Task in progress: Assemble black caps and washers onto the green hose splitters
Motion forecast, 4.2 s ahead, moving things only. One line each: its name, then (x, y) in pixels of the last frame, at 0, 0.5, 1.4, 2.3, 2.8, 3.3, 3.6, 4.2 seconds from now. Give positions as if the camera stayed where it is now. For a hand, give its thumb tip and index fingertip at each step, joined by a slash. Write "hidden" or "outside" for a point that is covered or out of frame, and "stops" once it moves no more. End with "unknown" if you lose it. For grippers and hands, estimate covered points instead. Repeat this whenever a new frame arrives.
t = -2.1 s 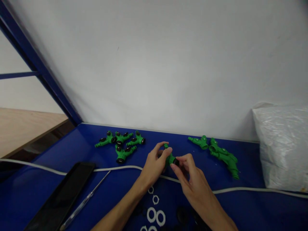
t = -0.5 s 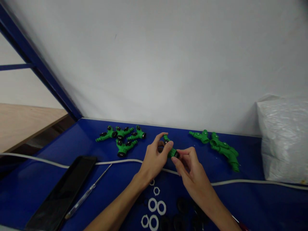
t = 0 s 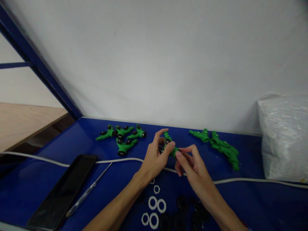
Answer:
green hose splitter with black cap: (170, 146) (173, 144) (178, 141) (175, 145) (166, 143) (159, 141) (161, 143) (169, 150)
small white hexagonal washer: (157, 189) (157, 189) (157, 189) (157, 189) (157, 189) (156, 189) (164, 173) (175, 157)
left hand: (173, 142)/(169, 130) (177, 149)/(176, 137) (161, 138)/(167, 132) (170, 139)/(171, 144) unknown
right hand: (177, 152)/(180, 154) (181, 147)/(184, 155) (185, 150)/(189, 149) (180, 155)/(181, 150) (173, 160)/(175, 149) (156, 194)/(154, 190) (164, 170)/(163, 174) (174, 155)/(176, 156)

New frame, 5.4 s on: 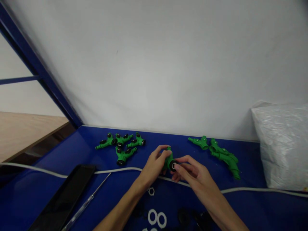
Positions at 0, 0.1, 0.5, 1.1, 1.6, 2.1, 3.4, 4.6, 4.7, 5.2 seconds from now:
green hose splitter with black cap: (169, 161) (169, 161) (169, 161) (170, 162) (170, 162) (170, 162) (170, 158) (171, 155) stops
left hand: (171, 150)/(172, 148) (171, 150)/(172, 148) (171, 151)/(172, 148) (170, 151)/(172, 149) (171, 152)/(172, 149) (170, 152)/(172, 148) (169, 149)/(170, 145) (168, 149)/(169, 142) (169, 150)/(169, 141) (175, 151)/(175, 152)
right hand: (174, 164)/(173, 165) (174, 163)/(174, 166) (173, 164)/(175, 168) (172, 166)/(175, 169) (172, 167)/(176, 170) (172, 167)/(176, 169) (174, 163)/(176, 166) (173, 163)/(175, 159) (174, 163)/(176, 157) (176, 162)/(178, 159)

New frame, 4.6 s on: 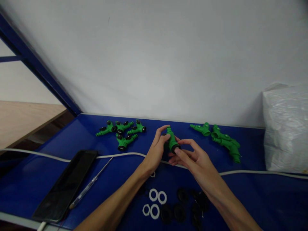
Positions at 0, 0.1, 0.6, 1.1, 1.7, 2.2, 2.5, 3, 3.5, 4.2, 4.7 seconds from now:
left hand: (169, 135)/(169, 128) (169, 135)/(170, 128) (176, 137)/(176, 137) (176, 137)/(176, 138) (177, 138)/(176, 139) (175, 137)/(173, 137) (174, 135)/(173, 141) (176, 138)/(176, 139) (176, 137)/(178, 141) (177, 137)/(179, 142) (174, 137)/(176, 149)
right hand: (174, 148)/(176, 145) (175, 148)/(176, 142) (177, 147)/(179, 144) (177, 148)/(179, 147) (176, 148)/(181, 148) (180, 145)/(179, 142) (180, 147)/(176, 140) (177, 148)/(175, 144) (176, 149)/(174, 146) stops

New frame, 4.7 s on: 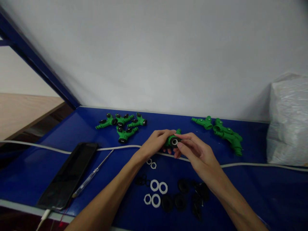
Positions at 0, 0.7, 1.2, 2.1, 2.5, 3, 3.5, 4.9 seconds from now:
green hose splitter with black cap: (173, 139) (173, 142) (176, 140) (175, 136) (175, 137) (174, 137) (172, 132) (161, 131)
small white hexagonal washer: (175, 142) (176, 141) (180, 138) hidden hidden hidden hidden hidden
left hand: (176, 130)/(177, 142) (175, 130)/(174, 148) (177, 132)/(183, 139) (181, 133)/(179, 127) (180, 133)/(177, 128) (180, 132)/(177, 129) (174, 131)/(173, 123) (162, 137)/(161, 129)
right hand: (176, 142)/(174, 140) (173, 147)/(173, 136) (177, 143)/(176, 133) (179, 142)/(180, 142) (177, 143)/(179, 143) (176, 142)/(179, 142) (177, 141)/(176, 134) (163, 141)/(165, 136)

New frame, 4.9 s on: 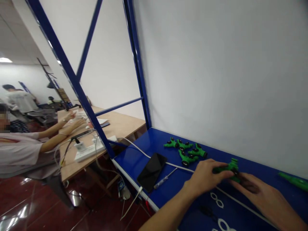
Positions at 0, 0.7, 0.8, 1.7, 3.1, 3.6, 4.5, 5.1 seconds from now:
green hose splitter with black cap: (230, 169) (208, 164) stops
green hose splitter: (295, 181) outside outside (290, 194) (271, 180) (266, 181) stops
left hand: (237, 173)/(232, 165) (218, 218)/(219, 206) (220, 218)/(221, 207) (299, 193)/(290, 202) (278, 194)/(277, 191) (274, 192)/(274, 192) (271, 194)/(271, 183) (269, 194)/(265, 179)
right hand: (233, 181)/(235, 177) (295, 184)/(289, 180) outside outside/(299, 215) (289, 190)/(278, 181) (281, 189)/(275, 185) stops

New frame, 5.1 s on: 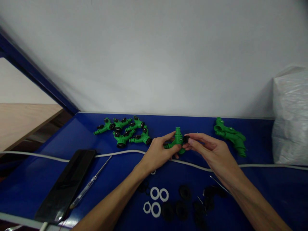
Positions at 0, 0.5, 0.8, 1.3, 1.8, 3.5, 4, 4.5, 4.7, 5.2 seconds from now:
small black valve knob: (186, 139) (182, 141) (181, 141) (181, 142) hidden (178, 137) (180, 138) (181, 139) (179, 137) (180, 135)
left hand: (182, 146)/(181, 132) (182, 147)/(179, 134) (182, 147)/(180, 134) (180, 143)/(182, 136) (184, 142)/(181, 136) (183, 141)/(180, 136) (184, 144)/(182, 137) (186, 146)/(184, 139) (182, 141)/(182, 136) (182, 138)/(185, 135)
right hand: (188, 139)/(185, 136) (186, 144)/(180, 140) (186, 145)/(179, 140) (186, 147)/(178, 138) (184, 148)/(180, 138) unknown

